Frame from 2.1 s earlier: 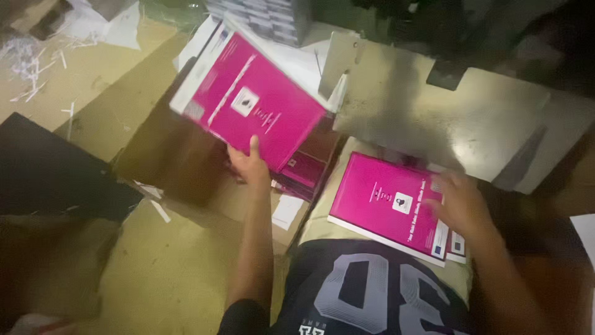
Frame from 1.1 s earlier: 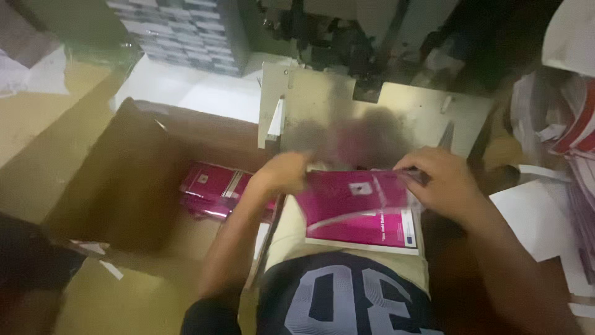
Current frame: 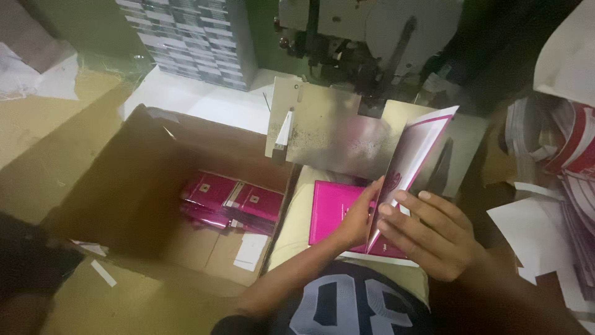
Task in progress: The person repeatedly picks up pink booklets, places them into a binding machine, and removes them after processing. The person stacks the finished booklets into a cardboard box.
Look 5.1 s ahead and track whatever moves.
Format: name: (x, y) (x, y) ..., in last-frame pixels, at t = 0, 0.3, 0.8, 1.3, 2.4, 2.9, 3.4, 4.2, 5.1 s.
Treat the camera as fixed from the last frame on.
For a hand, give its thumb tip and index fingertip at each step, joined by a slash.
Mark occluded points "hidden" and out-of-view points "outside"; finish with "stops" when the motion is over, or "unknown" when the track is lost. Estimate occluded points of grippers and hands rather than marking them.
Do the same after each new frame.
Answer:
pink booklet: (407, 172) (407, 172) (421, 185) (394, 178) (445, 162) (345, 130) (344, 132) (390, 141) (198, 177)
left hand: (383, 190)/(394, 184) (392, 215)/(386, 180) (389, 204)/(389, 181) (384, 202)/(392, 187) (409, 129)/(401, 131) (348, 121)/(333, 94) (345, 131)/(335, 101) (374, 146)/(378, 123) (212, 202)/(197, 206)
right hand: (397, 233)/(380, 224) (399, 237)/(382, 226) (406, 243)/(389, 231) (401, 241)/(382, 227) (521, 131)/(533, 155) (396, 109)/(405, 110) (398, 106)/(399, 102) (389, 106)/(393, 111) (376, 216)/(385, 194)

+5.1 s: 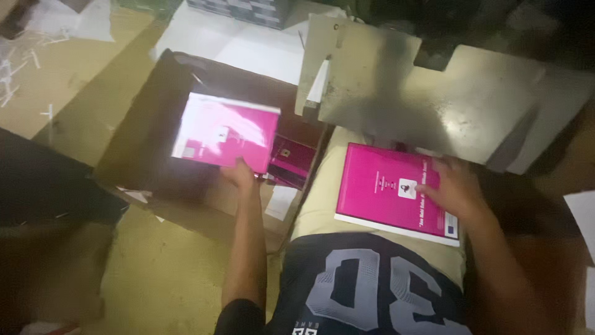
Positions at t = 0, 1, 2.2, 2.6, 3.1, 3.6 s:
pink booklet: (226, 133) (290, 160) stops
pink booklet: (395, 193) (488, 168) (547, 52) (530, 124) (399, 87) (391, 85)
left hand: (240, 159)/(226, 162) (443, 197)/(457, 154) (440, 122)/(427, 88) (455, 90)/(466, 87) (398, 74)/(388, 50) (398, 89)/(393, 48)
right hand: (417, 188)/(430, 163) (463, 232)/(434, 218) (583, 199)/outside outside (482, 67)/(497, 63) (474, 51)/(470, 58)

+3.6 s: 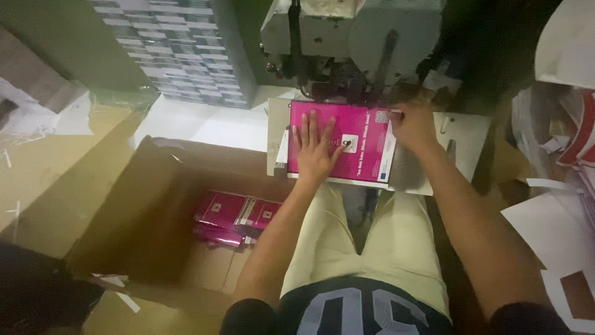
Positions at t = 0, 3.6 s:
right hand: (395, 113)/(394, 117) outside

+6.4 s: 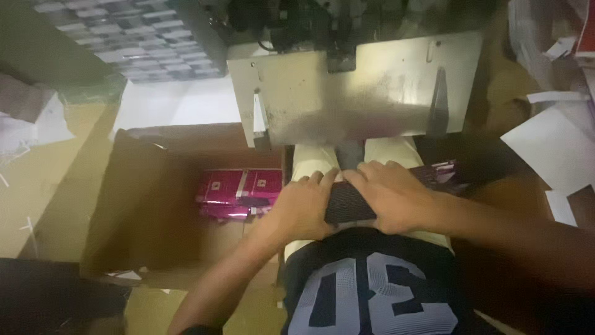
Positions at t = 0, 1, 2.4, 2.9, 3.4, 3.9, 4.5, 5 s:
stack of pink booklets: (367, 195) (377, 179) (413, 148) (397, 156) (384, 163) (383, 165) (368, 195) (378, 185)
left hand: (346, 230)/(334, 168) (314, 220)/(271, 163) (340, 202)/(294, 137) (330, 211)/(295, 151) (333, 208)/(303, 159) (338, 196)/(305, 159) (334, 185)/(309, 189) (335, 166)/(316, 143)
right hand: (364, 223)/(349, 180) (429, 202)/(434, 153) (429, 196)/(451, 118) (434, 197)/(453, 125) (421, 201)/(448, 149) (415, 194)/(427, 165) (385, 198)/(403, 185) (411, 159)/(420, 134)

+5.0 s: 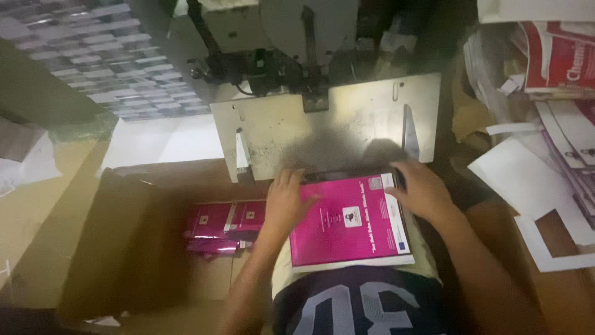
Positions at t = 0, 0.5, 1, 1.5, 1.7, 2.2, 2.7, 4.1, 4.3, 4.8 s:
pink booklet: (349, 220) (348, 220) (371, 164) (349, 169) (352, 172) (372, 176) (422, 48) (293, 135) stops
left hand: (316, 199)/(298, 176) (304, 204)/(303, 189) (372, 185)/(380, 184) (363, 182)/(376, 187) (369, 182)/(381, 188) (360, 188)/(363, 170) (341, 136)/(332, 115) (303, 133)/(282, 107) stops
right hand: (388, 190)/(395, 165) (391, 193)/(393, 173) (371, 262)/(332, 244) (357, 263)/(335, 249) (365, 271)/(332, 251) (354, 274)/(354, 252) (505, 103)/(549, 84) (344, 88)/(350, 86) (338, 91)/(342, 97) (337, 89)/(340, 93)

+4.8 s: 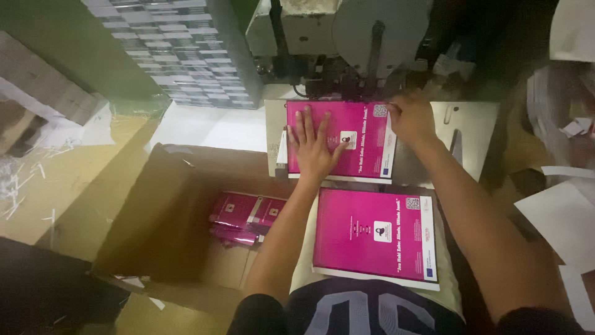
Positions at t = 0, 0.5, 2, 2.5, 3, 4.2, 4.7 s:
pink booklet: (340, 140) (370, 143) (172, 185) (273, 217) (268, 218) stops
pink booklet: (374, 233) (374, 233) (374, 233) (374, 233) (373, 231) (402, 181) (394, 178)
left hand: (349, 142)/(328, 112) (371, 152)/(357, 116) (194, 215)/(188, 218) (269, 230)/(260, 220) (338, 204)/(343, 182) (391, 229)/(384, 183) (377, 191)/(390, 187)
right hand: (389, 103)/(391, 107) (389, 99)/(393, 107) (403, 203)/(401, 193) (408, 222)/(416, 194) (413, 223)/(420, 200) (386, 270)/(358, 253) (381, 268)/(362, 255)

